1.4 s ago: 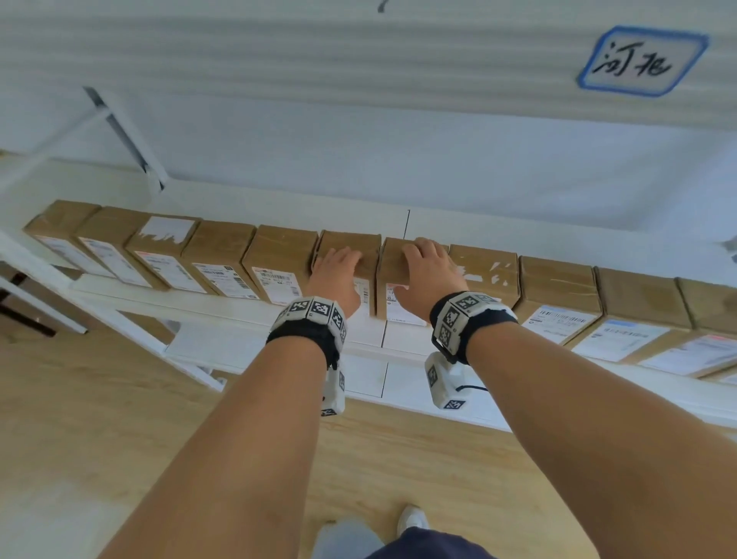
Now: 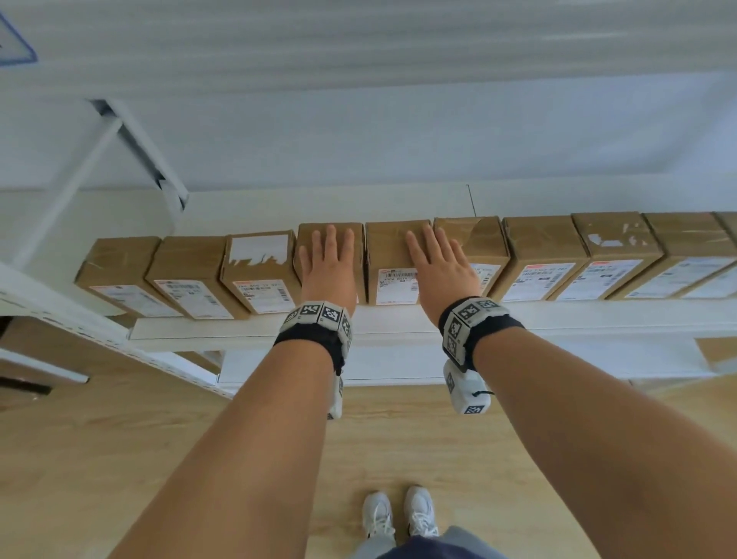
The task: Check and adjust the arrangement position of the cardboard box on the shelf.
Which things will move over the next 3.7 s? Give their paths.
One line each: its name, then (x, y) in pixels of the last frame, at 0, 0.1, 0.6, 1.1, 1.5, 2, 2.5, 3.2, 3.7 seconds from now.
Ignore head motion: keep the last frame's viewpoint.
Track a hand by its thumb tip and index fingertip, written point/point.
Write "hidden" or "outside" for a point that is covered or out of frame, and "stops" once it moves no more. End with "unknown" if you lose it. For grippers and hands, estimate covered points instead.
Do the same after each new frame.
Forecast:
brown cardboard box with white label: (192, 277) (192, 277) (192, 277) (191, 277) (190, 275) (191, 269) (181, 271) (184, 270) (181, 265)
left hand: (333, 278)/(346, 226) (336, 278)/(345, 224) (300, 284)/(295, 221) (211, 302)/(196, 241) (191, 285)/(196, 238) (200, 278)/(199, 232) (158, 288)/(151, 235) (116, 287)/(113, 240) (120, 283)/(120, 235)
right hand: (429, 273)/(412, 226) (426, 271)/(412, 224) (377, 266)/(367, 215) (262, 287)/(258, 233) (263, 277)/(254, 238) (274, 273)/(256, 231) (222, 270)/(213, 226) (199, 281)/(172, 233) (200, 277)/(168, 230)

